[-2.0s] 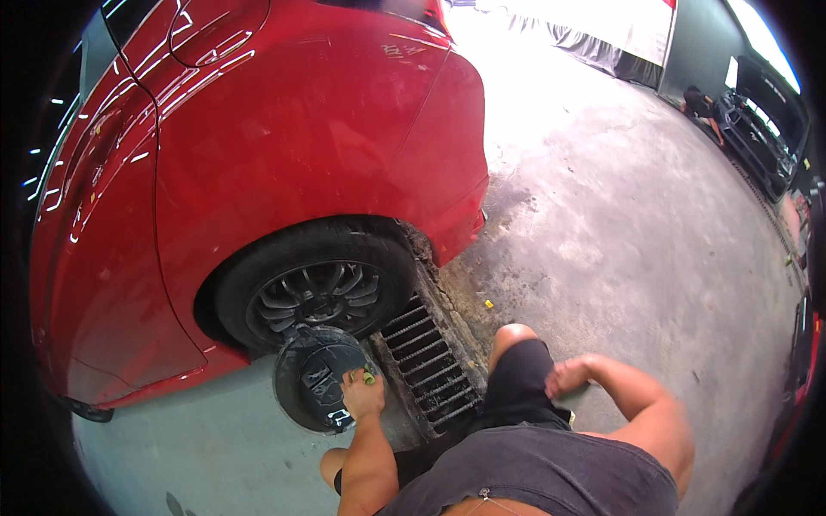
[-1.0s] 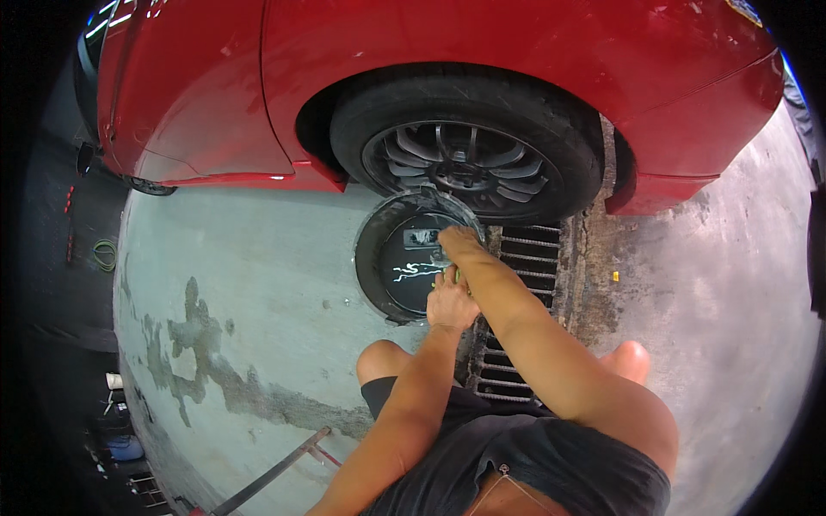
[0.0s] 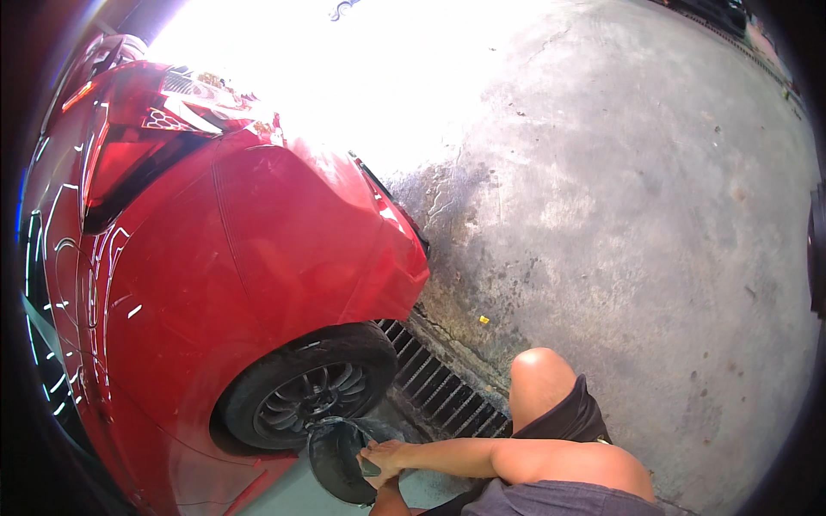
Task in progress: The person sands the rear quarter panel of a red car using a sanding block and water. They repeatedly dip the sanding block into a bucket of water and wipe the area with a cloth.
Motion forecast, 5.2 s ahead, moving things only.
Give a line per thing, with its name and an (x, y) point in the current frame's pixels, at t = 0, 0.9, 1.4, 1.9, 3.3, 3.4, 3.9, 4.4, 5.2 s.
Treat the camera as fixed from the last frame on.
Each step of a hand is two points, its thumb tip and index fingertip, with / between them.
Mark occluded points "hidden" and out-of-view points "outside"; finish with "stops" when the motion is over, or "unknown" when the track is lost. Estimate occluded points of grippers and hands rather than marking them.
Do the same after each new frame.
grey-green sanding block: (369, 466) (373, 424) (400, 418) (315, 298) (218, 250) (218, 248) (218, 258) stops
left hand: (390, 450)/(382, 454) (380, 459)/(363, 460) (390, 449)/(372, 452) (393, 446)/(385, 445) stops
right hand: (376, 480)/(364, 458) (377, 430)/(366, 421) (403, 418)/(397, 419) (306, 305)/(296, 287) (231, 263)/(205, 239) (231, 262)/(205, 237) (230, 269)/(204, 245) stops

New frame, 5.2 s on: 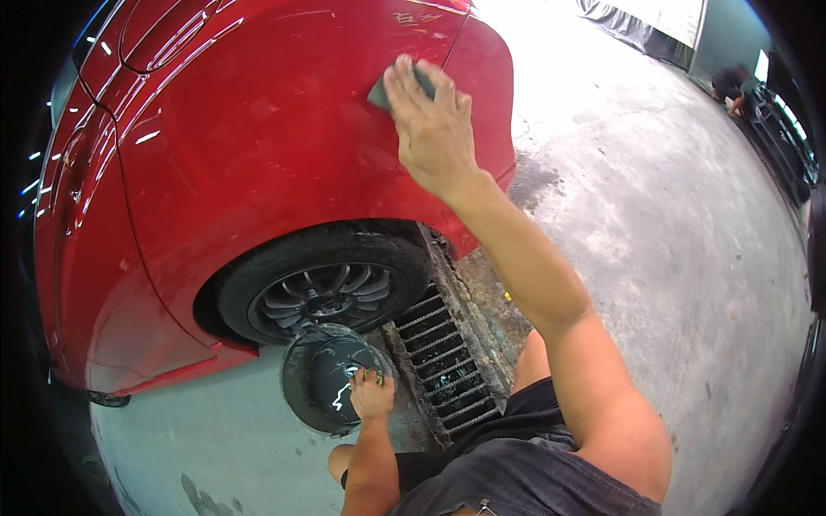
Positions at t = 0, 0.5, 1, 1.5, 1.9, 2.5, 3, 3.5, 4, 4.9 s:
grey-green sanding block: (400, 88) (392, 76) (391, 71) (384, 68) (396, 85) (413, 68) (415, 76) (407, 89) (409, 91) (407, 81)
right hand: (405, 108)/(394, 70) (398, 106)/(386, 66) (400, 100)/(380, 63) (387, 102)/(378, 63) (399, 101)/(391, 61) (411, 97)/(406, 57) (414, 97)/(410, 59) (409, 105)/(401, 66) (412, 106)/(404, 70) (407, 103)/(397, 67)

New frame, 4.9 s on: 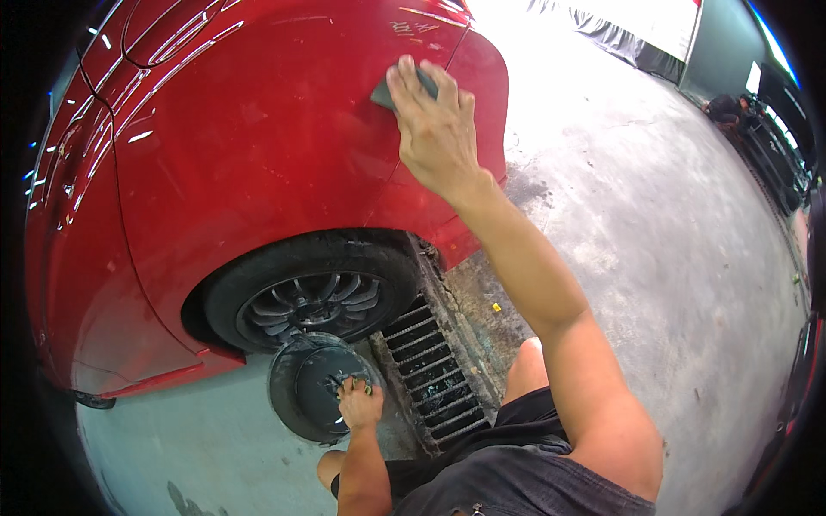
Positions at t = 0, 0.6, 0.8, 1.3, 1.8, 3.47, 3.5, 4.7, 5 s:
grey-green sanding block: (403, 89) (417, 67) (412, 95) (393, 104) (391, 81) (484, 112) (478, 109) (417, 68) (438, 89)
right hand: (403, 111)/(394, 74) (412, 100)/(406, 64) (409, 113)/(404, 76) (396, 118)/(388, 82) (387, 105)/(383, 70) (465, 105)/(458, 82) (458, 106)/(452, 79) (431, 96)/(417, 52) (431, 117)/(418, 75)

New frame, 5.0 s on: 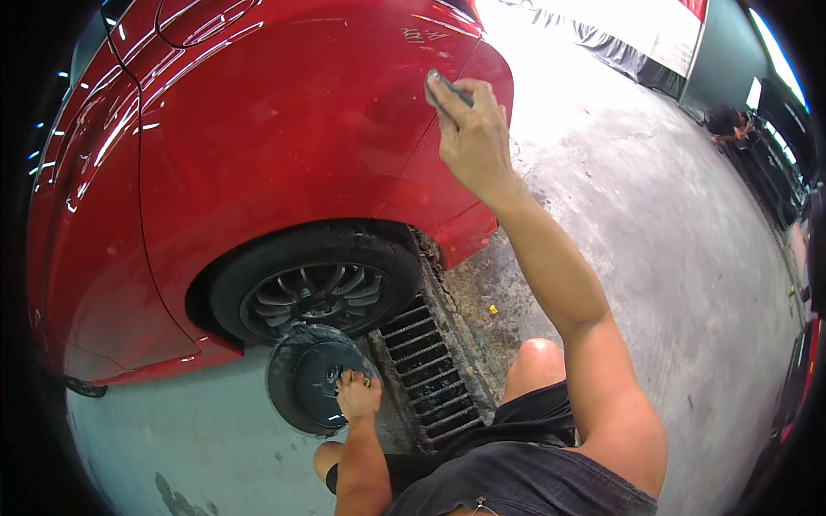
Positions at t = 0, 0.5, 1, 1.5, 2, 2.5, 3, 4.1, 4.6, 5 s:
grey-green sanding block: (448, 94) (422, 84) (413, 76) (403, 84) (423, 98) (432, 100) (433, 93) (432, 75) (440, 80) (431, 84)
right hand: (440, 119)/(431, 80) (441, 103)/(414, 65) (428, 102)/(413, 62) (420, 104)/(398, 60) (436, 109)/(421, 68) (444, 112)/(427, 70) (444, 112)/(432, 67) (437, 100)/(427, 54) (445, 105)/(434, 62) (440, 111)/(428, 66)

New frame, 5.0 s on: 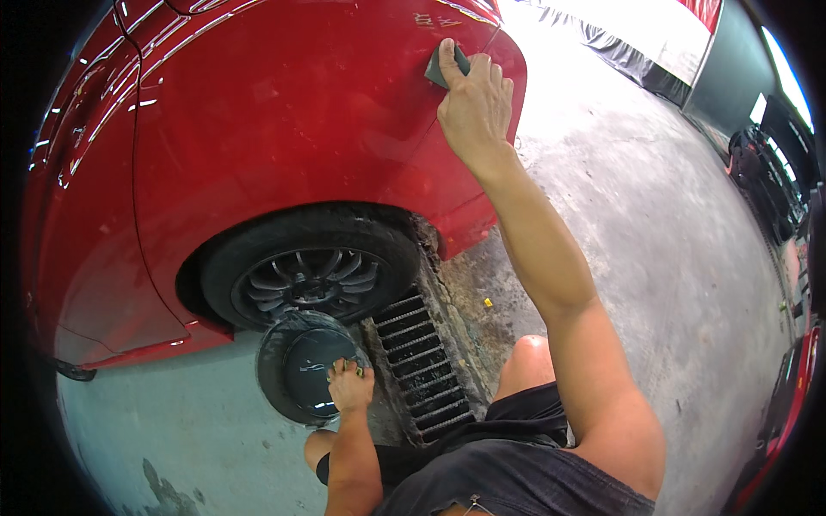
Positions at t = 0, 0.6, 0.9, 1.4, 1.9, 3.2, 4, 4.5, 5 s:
grey-green sanding block: (447, 68) (442, 78) (317, 293) (340, 361) (285, 343) (353, 363) (394, 348) (417, 339) (477, 149)
right hand: (454, 97)/(445, 50) (453, 98)/(432, 54) (322, 298)/(303, 285) (346, 357)/(342, 353) (286, 347)/(285, 336) (347, 381)/(356, 357) (395, 332)/(387, 328) (415, 338)/(403, 331) (470, 160)/(471, 123)

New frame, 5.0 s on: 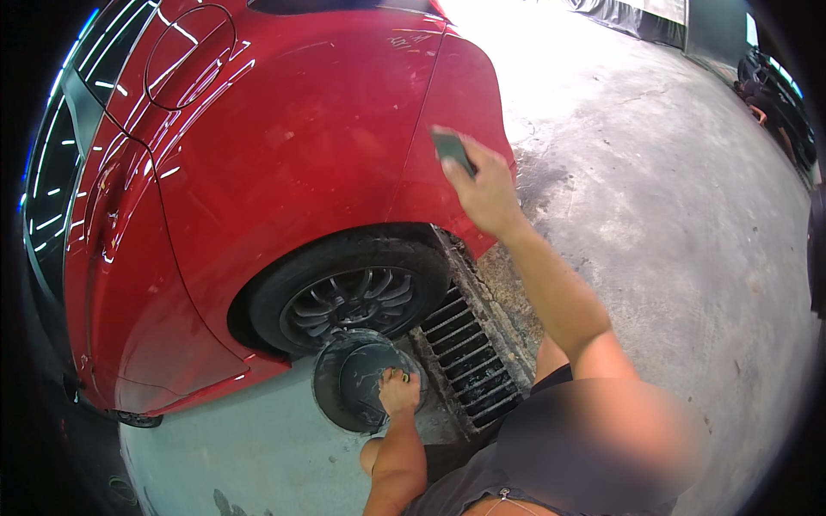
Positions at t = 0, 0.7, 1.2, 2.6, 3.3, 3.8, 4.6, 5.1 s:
grey-green sanding block: (453, 155) (400, 91) (405, 107) (400, 108) (387, 93) (387, 93) (397, 89) (408, 98)
right hand: (449, 166)/(441, 133) (411, 117)/(390, 83) (411, 122)/(395, 88) (408, 122)/(391, 88) (402, 115)/(376, 84) (402, 114)/(376, 86) (408, 114)/(388, 82) (415, 115)/(393, 79)

